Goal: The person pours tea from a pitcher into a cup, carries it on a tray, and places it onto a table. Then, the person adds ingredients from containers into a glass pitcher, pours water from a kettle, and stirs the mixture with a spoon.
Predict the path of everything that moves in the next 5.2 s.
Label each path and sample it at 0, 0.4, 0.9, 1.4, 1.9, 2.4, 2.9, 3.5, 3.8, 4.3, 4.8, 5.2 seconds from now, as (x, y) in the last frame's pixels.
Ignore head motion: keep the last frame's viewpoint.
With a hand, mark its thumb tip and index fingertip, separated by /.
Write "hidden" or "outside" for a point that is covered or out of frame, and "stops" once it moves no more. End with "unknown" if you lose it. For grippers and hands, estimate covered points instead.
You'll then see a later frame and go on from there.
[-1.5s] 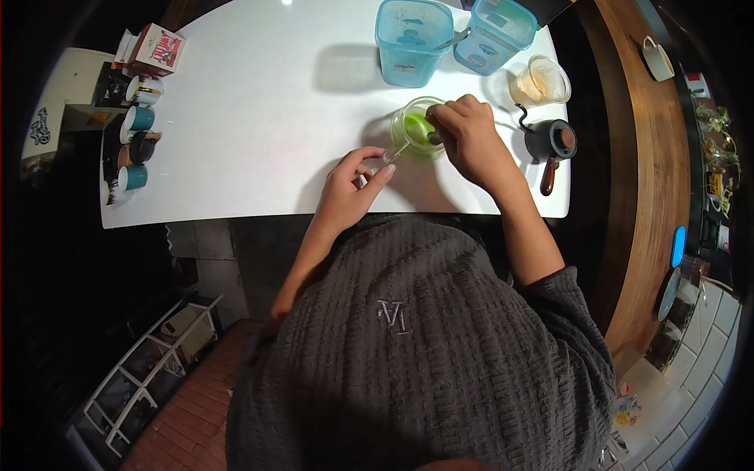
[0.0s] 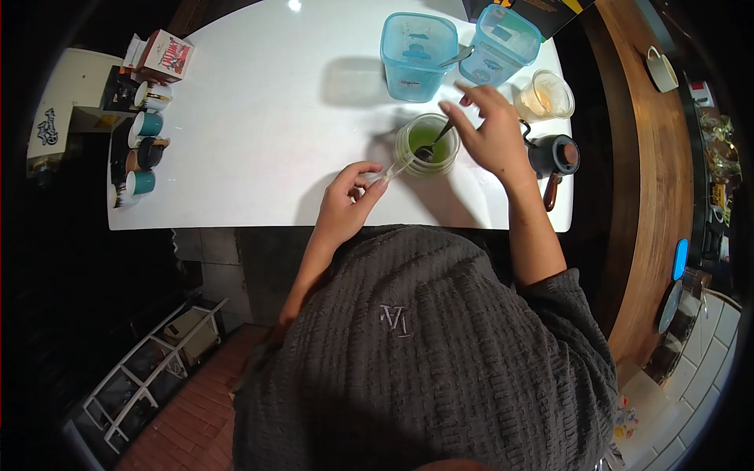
long metal spoon: (454, 59) (444, 61) (457, 55) (468, 49) (530, 76) (505, 155) (448, 54) (450, 53) (466, 47) (529, 94) (543, 155) (586, 115)
left hand: (381, 185)/(379, 170) (374, 182)/(372, 168) (375, 176)/(372, 163) (375, 179)/(374, 167) (380, 179)/(379, 169) (360, 167)/(368, 165) (337, 182)/(347, 179) (318, 185)/(331, 182) (327, 180)/(339, 179) (345, 174)/(355, 175) (360, 166)/(370, 168) (372, 163)/(380, 164)
right hand: (446, 105)/(456, 85) (448, 46)/(453, 51) (483, 43)/(480, 47) (504, 47)/(499, 44) (602, 106)/(584, 95) (551, 213)/(546, 199) (467, 45)/(467, 41) (470, 36)/(469, 39) (503, 40)/(496, 39) (600, 125)/(584, 112) (588, 223)/(581, 207) (618, 126)/(613, 121)

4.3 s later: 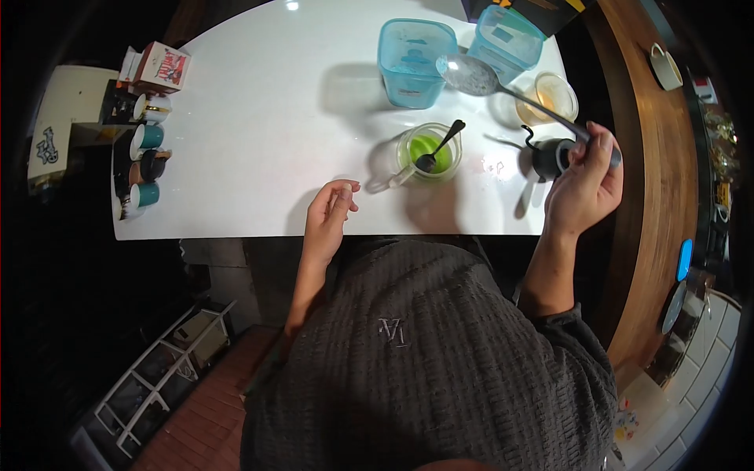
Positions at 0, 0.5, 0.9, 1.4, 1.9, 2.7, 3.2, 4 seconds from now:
long metal spoon: (531, 104) (545, 167) (589, 120) (578, 119) (608, 134) (591, 152) (573, 125) (567, 124)
black kettle lid with wooden knob: (568, 154) (568, 154) (568, 154) (568, 154) (568, 154) (568, 154) (568, 154) (577, 201)
left hand: (347, 188)/(357, 187) (362, 179)/(372, 179) (373, 175)/(382, 175) (376, 172)/(384, 172) (374, 163)/(383, 163) (368, 178)/(378, 179) (371, 175)/(380, 176) (408, 150)/(418, 152)
right hand: (604, 138)/(588, 123) (590, 237)/(583, 221) (622, 134)/(618, 128) (612, 125)/(605, 124) (653, 169)/(642, 158) (625, 217)/(619, 200) (592, 137)/(595, 134) (574, 205)/(586, 206)

